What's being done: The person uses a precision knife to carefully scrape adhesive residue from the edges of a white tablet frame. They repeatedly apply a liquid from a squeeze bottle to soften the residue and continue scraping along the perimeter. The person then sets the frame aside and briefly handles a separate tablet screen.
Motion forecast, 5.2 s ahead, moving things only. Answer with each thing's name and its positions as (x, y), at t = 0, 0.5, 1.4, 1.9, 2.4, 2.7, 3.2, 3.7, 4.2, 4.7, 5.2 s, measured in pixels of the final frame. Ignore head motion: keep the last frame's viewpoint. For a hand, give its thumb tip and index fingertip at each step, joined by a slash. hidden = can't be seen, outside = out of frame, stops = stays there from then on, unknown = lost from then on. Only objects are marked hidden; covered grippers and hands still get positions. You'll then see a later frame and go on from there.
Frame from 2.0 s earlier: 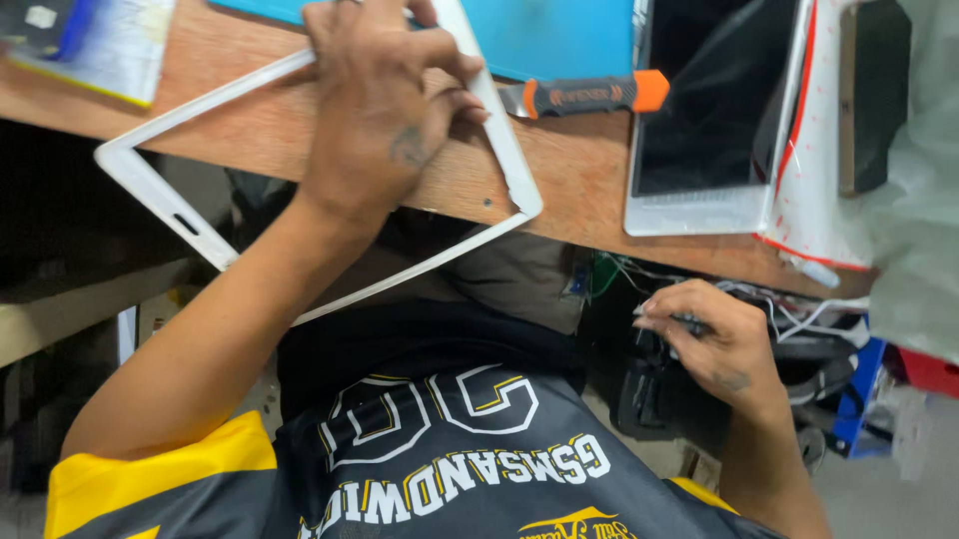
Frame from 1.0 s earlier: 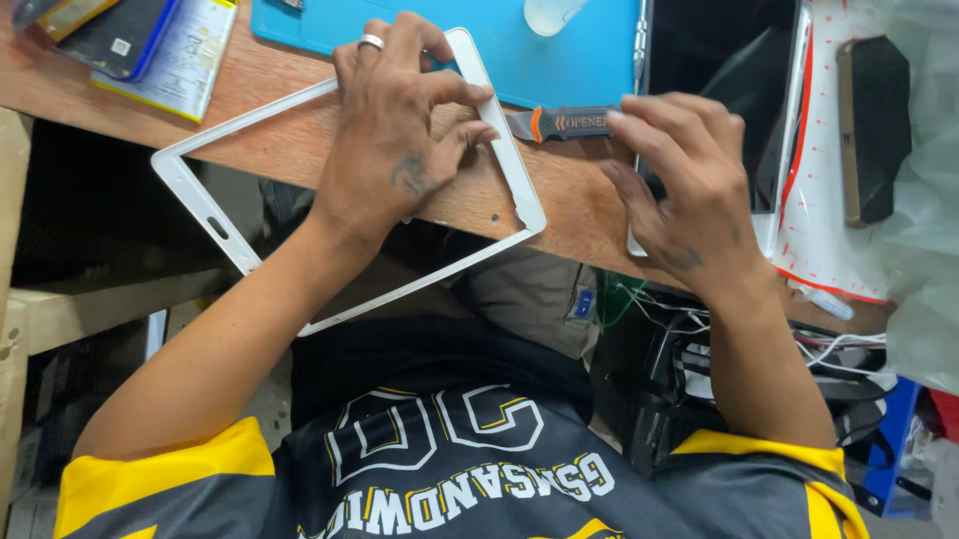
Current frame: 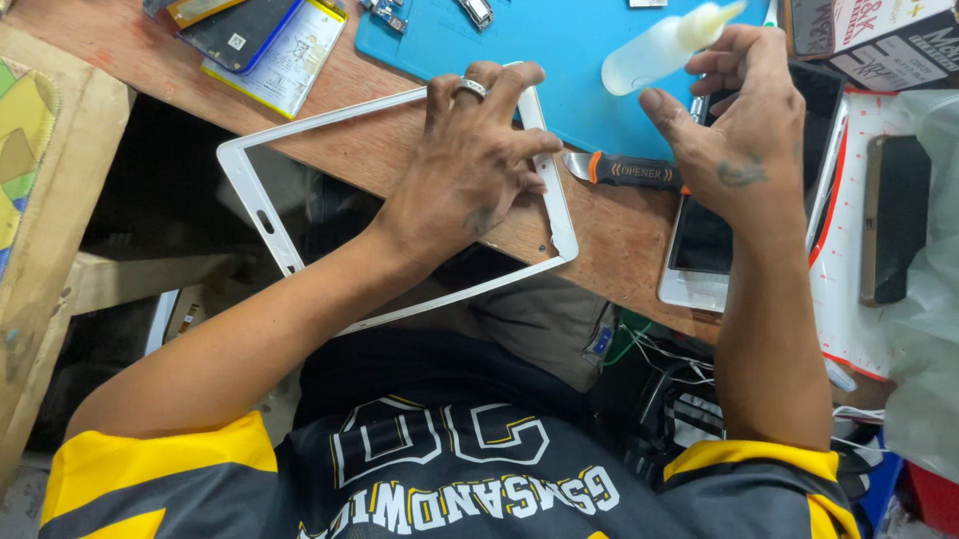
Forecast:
orange and black opener knife: (632, 172) (641, 176) (620, 229) (604, 224) (623, 211) (620, 204) (602, 202) (601, 205) (597, 197) (596, 196) (594, 186)
left hand: (545, 187)/(554, 152) (545, 173)/(540, 140) (542, 174)/(546, 131) (540, 174)/(542, 130) (544, 176)/(541, 134) stops
right hand: (639, 105)/(707, 44) (624, 200)/(643, 146) (621, 251)/(613, 206) (625, 254)/(607, 201) (630, 232)/(603, 197) (627, 231)/(596, 192) (609, 234)/(579, 189) (606, 230)/(586, 194) (608, 225)/(578, 188) (617, 215)/(581, 187) (618, 208)/(595, 167)

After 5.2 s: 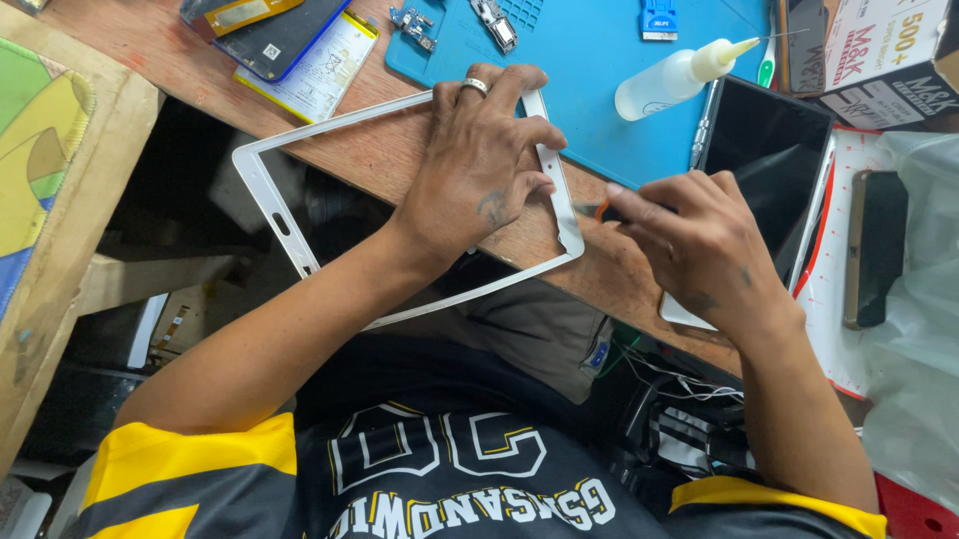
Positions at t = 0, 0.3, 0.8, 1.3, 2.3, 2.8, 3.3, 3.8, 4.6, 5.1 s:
orange and black opener knife: (617, 213) (626, 195) (628, 193) (628, 193) (628, 193) (628, 193) (628, 193) (638, 205) (634, 258) (626, 252)
right hand: (630, 231)/(611, 191) (618, 214)/(620, 168) (562, 248)/(569, 219) (564, 239)/(572, 229) (572, 232)/(589, 231) (567, 239)/(584, 232) (606, 240)/(610, 215) (625, 230)/(639, 189) (648, 298)/(631, 240) (649, 297)/(625, 239)

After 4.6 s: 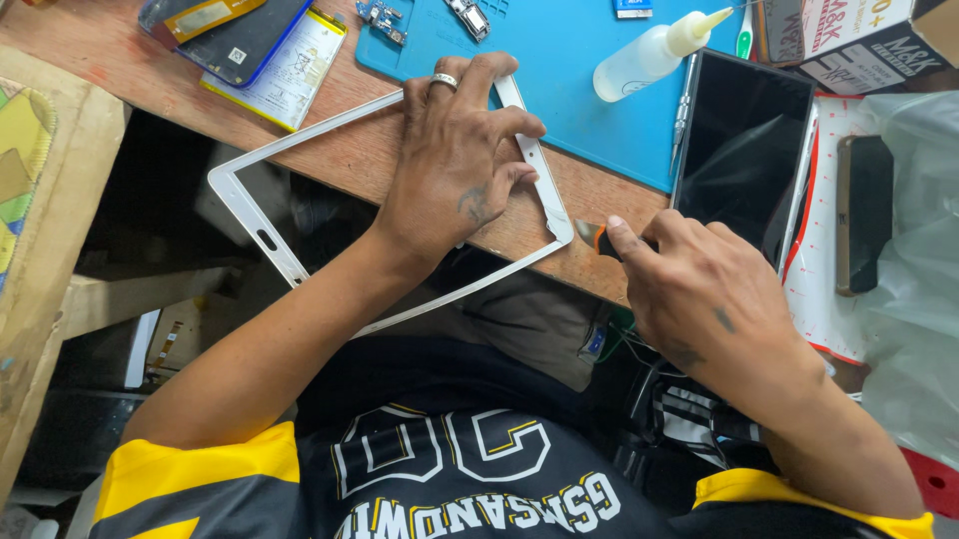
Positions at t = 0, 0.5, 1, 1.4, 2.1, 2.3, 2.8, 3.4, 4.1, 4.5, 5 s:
orange and black opener knife: (614, 243) (607, 238) (610, 235) (621, 224) (608, 210) (603, 219) (609, 224) (608, 224) (605, 231) (604, 215) (615, 179)
right hand: (636, 280)/(615, 224) (636, 280)/(608, 223) (649, 290)/(602, 215) (650, 248)/(605, 210) (632, 229)/(584, 201) (628, 236)/(576, 201) (617, 249)/(583, 207) (621, 249)/(590, 211) (623, 259)/(580, 217) (617, 235)/(594, 193) (578, 215)/(591, 189)

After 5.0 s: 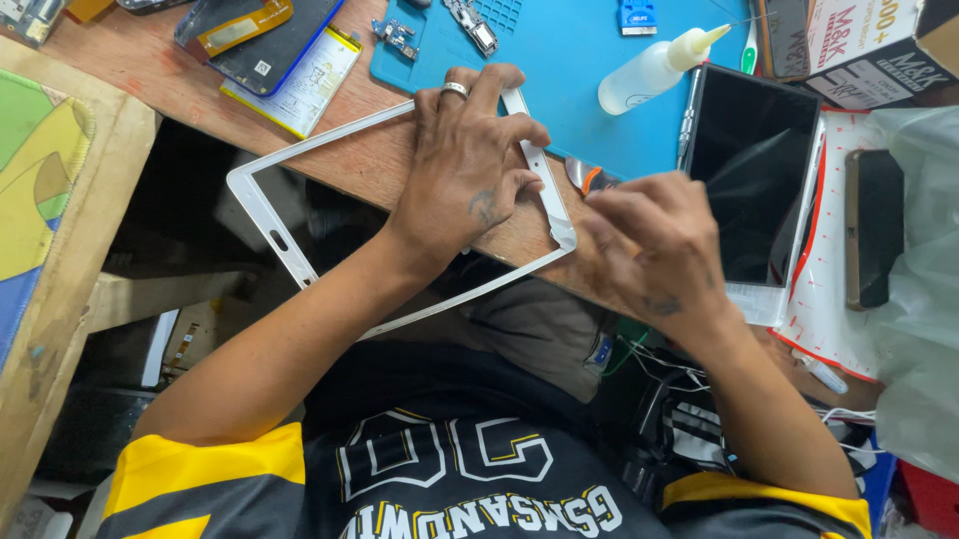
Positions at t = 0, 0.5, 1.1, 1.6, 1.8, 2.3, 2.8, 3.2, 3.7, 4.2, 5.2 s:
white tablet frame: (411, 207) (407, 208) (405, 207) (405, 206) (408, 206) (450, 199) (456, 200) (427, 203) (407, 206) (399, 201) (400, 203)
orange and black opener knife: (602, 181) (602, 181) (602, 181) (602, 181) (602, 181) (602, 181) (602, 181) (602, 181) (622, 201) (617, 241) (602, 224)
small white sliver: hidden hidden hidden (570, 248) (623, 289) (727, 389) (713, 381) hidden hidden hidden hidden
left hand: (544, 186)/(541, 150) (538, 185)/(535, 150) (541, 187)/(535, 150) (545, 186)/(540, 150) (545, 182)/(544, 148) (561, 195)/(571, 153) (564, 193)/(575, 150) (554, 179)/(553, 144) (539, 170)/(535, 136) (547, 186)/(533, 128) (552, 190)/(533, 134)
right hand: (584, 224)/(597, 199) (540, 242)/(563, 221) (552, 237)/(556, 223) (575, 259)/(582, 246) (630, 299)/(639, 286) (735, 398)/(749, 391) (727, 397)/(733, 381) (727, 274)/(758, 243) (625, 229)/(625, 181) (611, 268)/(613, 235) (644, 227)/(632, 230)

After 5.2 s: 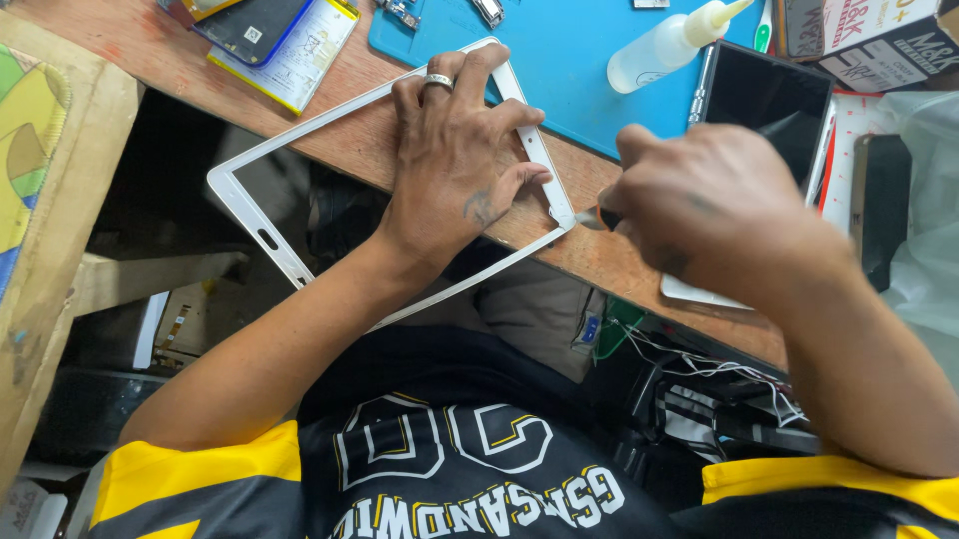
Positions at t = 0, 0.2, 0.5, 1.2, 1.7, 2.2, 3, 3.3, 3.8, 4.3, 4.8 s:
orange and black opener knife: (605, 216) (634, 198) (633, 202) (617, 219) (613, 217) (612, 218) (621, 222) (622, 227) (615, 216) stops
right hand: (649, 219)/(637, 222) (636, 221)/(609, 199) (634, 227)/(602, 200) (627, 231)/(604, 208) (625, 231)/(592, 203) (620, 235)/(590, 208) (617, 249)/(585, 210) (609, 255)/(589, 216) (610, 247)/(579, 212) (596, 258)/(589, 219) (599, 256)/(578, 215)

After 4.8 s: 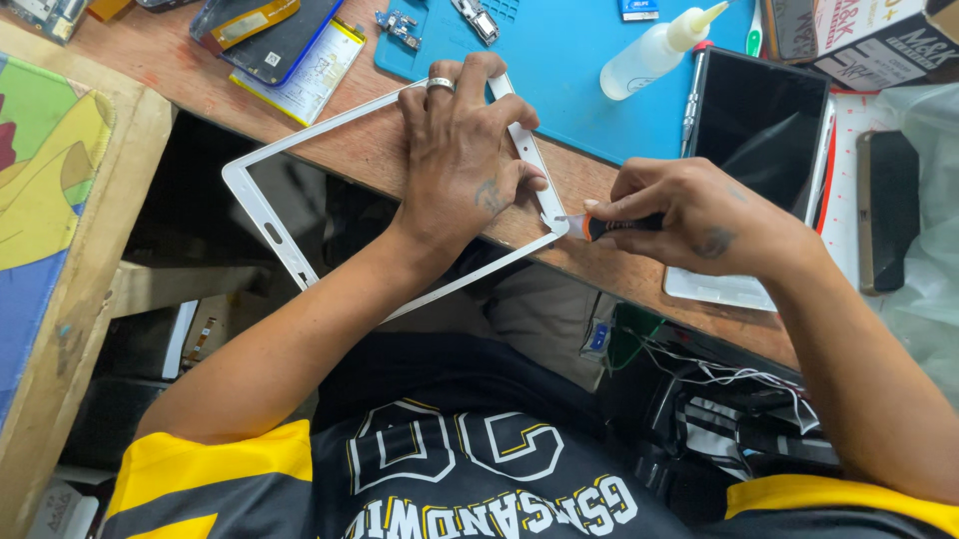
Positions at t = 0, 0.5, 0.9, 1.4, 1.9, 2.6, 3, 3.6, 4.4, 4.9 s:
white tablet frame: (403, 196) (405, 199) (405, 197) (404, 197) (405, 198) (408, 195) (410, 196) (445, 196) (528, 277) (573, 234)
orange and black opener knife: (622, 225) (615, 232) (616, 228) (609, 218) (609, 221) (638, 179) (650, 189) stops
small white sliver: hidden hidden hidden (541, 229) (541, 229) (541, 229) (546, 236) (749, 379) hidden hidden
left hand: (553, 182)/(529, 135) (552, 182)/(532, 134) (552, 183)/(530, 133) (554, 183)/(531, 135) (549, 184)/(530, 132) (554, 178)/(533, 127) (553, 180)/(531, 128) (534, 148)/(556, 134) (562, 177)/(568, 169) (523, 97)/(500, 84)
right hand: (603, 251)/(582, 213) (595, 254)/(588, 224) (601, 251)/(590, 229) (603, 249)/(584, 217) (600, 251)/(568, 219) (612, 189)/(631, 142) (551, 245)/(561, 231) (746, 399)/(752, 384) (600, 401)/(607, 353) (595, 364)/(590, 335)

